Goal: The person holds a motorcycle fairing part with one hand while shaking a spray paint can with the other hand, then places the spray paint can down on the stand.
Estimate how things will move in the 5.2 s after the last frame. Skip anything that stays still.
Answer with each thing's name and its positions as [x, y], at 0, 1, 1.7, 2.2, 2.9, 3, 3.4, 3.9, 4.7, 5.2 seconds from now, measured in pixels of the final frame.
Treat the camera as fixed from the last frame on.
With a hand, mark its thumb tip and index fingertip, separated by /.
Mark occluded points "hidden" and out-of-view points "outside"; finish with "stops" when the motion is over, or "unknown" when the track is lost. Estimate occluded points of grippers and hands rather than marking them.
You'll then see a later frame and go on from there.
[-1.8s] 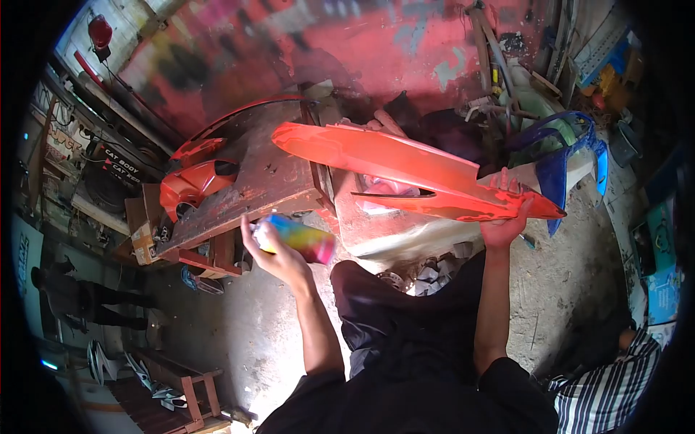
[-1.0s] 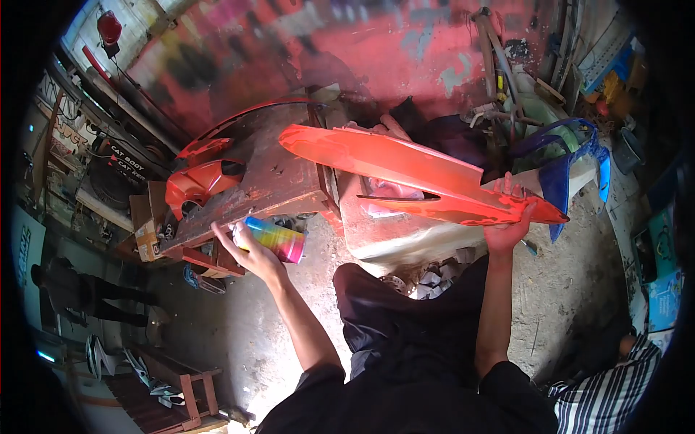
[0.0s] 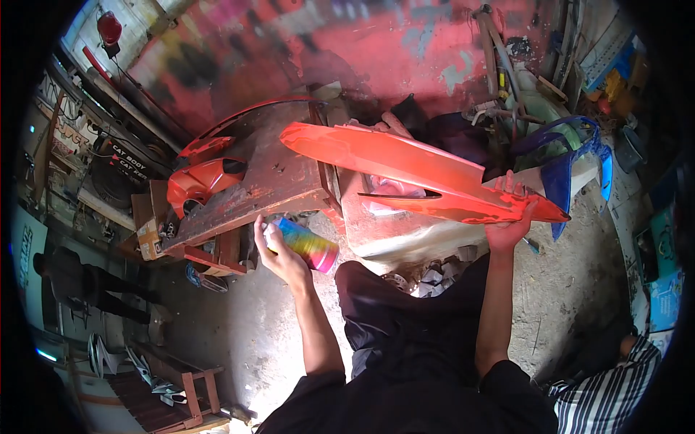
rainbow spray paint can: [304, 244] [362, 269] [341, 260] [318, 252] [322, 247] [299, 235] [291, 209] [278, 209] [285, 228] [322, 229]
left hand: [272, 229]/[263, 216] [350, 252]/[339, 226] [317, 241]/[305, 226] [290, 233]/[282, 219] [298, 224]/[286, 208] [273, 207]/[258, 195] [268, 172]/[260, 158] [259, 169]/[252, 159] [264, 193]/[268, 176] [310, 196]/[310, 177]

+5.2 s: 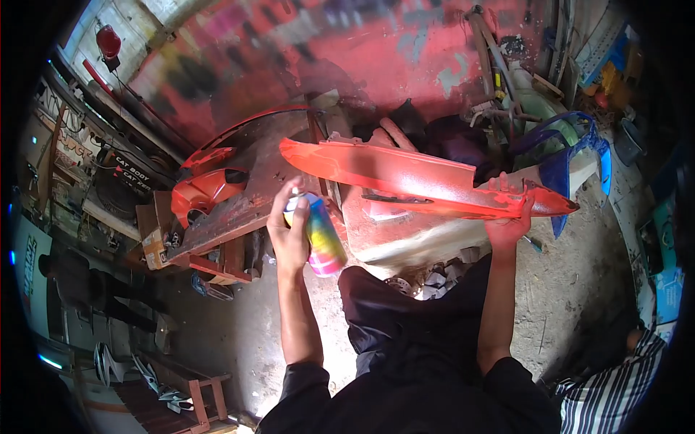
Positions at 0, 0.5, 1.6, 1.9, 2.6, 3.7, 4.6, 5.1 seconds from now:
rainbow spray paint can: [319, 234] [323, 224] [329, 280] [329, 280] [348, 277] [385, 288] [397, 301] [291, 269]
long red motorcycle side fairing: [425, 178] [427, 179] [419, 176] [417, 177] [419, 175] [419, 175] [417, 175] [413, 169]
left hand: [307, 203]/[307, 184] [312, 187]/[296, 171] [306, 271]/[326, 260] [307, 269]/[329, 258] [316, 263]/[338, 256] [363, 255]/[390, 258] [391, 266]/[410, 262] [276, 250]/[258, 240]

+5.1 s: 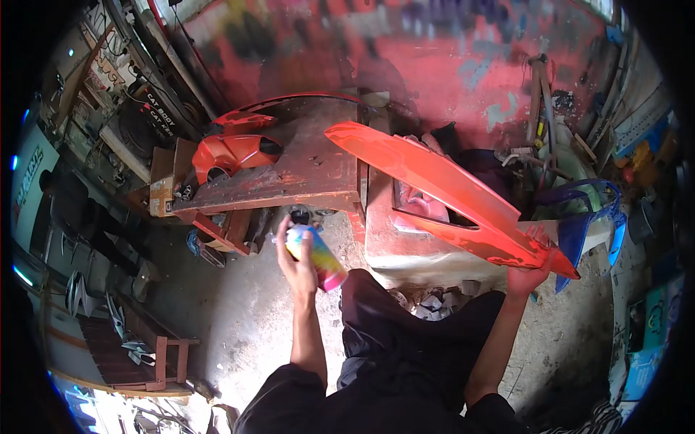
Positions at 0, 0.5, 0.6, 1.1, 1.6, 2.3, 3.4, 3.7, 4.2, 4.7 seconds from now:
rainbow spray paint can: [317, 257] [305, 256] [319, 258] [314, 259] [324, 262] [367, 273] [378, 266] [389, 261] [425, 294] [404, 277]
left hand: [308, 234]/[290, 218] [293, 237]/[267, 227] [311, 242]/[283, 227] [304, 244]/[275, 233] [321, 247]/[290, 230] [376, 266]/[362, 243] [385, 258]/[359, 234] [397, 252]/[376, 228] [436, 300]/[422, 274] [409, 267]/[389, 245]

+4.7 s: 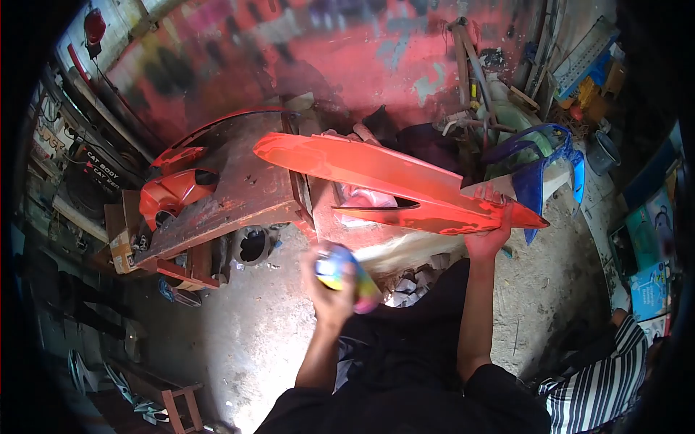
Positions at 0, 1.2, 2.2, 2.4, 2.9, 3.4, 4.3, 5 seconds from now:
rainbow spray paint can: [347, 277] [287, 245] [287, 246] [231, 214] [270, 219] [336, 251] [327, 223] [328, 227]
long red motorcycle side fairing: [399, 179] [400, 178] [391, 176] [392, 176] [393, 178] [399, 175] [401, 159] [369, 146]
left hand: [350, 265]/[324, 249] [283, 229]/[244, 216] [290, 237]/[266, 212] [214, 193]/[195, 196] [258, 196]/[230, 188] [344, 241]/[297, 208] [342, 223]/[314, 206] [267, 224]/[275, 217]
right hand: [512, 206]/[498, 195] [511, 210]/[499, 196] [510, 206]/[499, 194] [512, 205]/[498, 192] [511, 208]/[499, 195] [515, 213]/[497, 192] [528, 219]/[510, 197] [508, 193]/[489, 175]

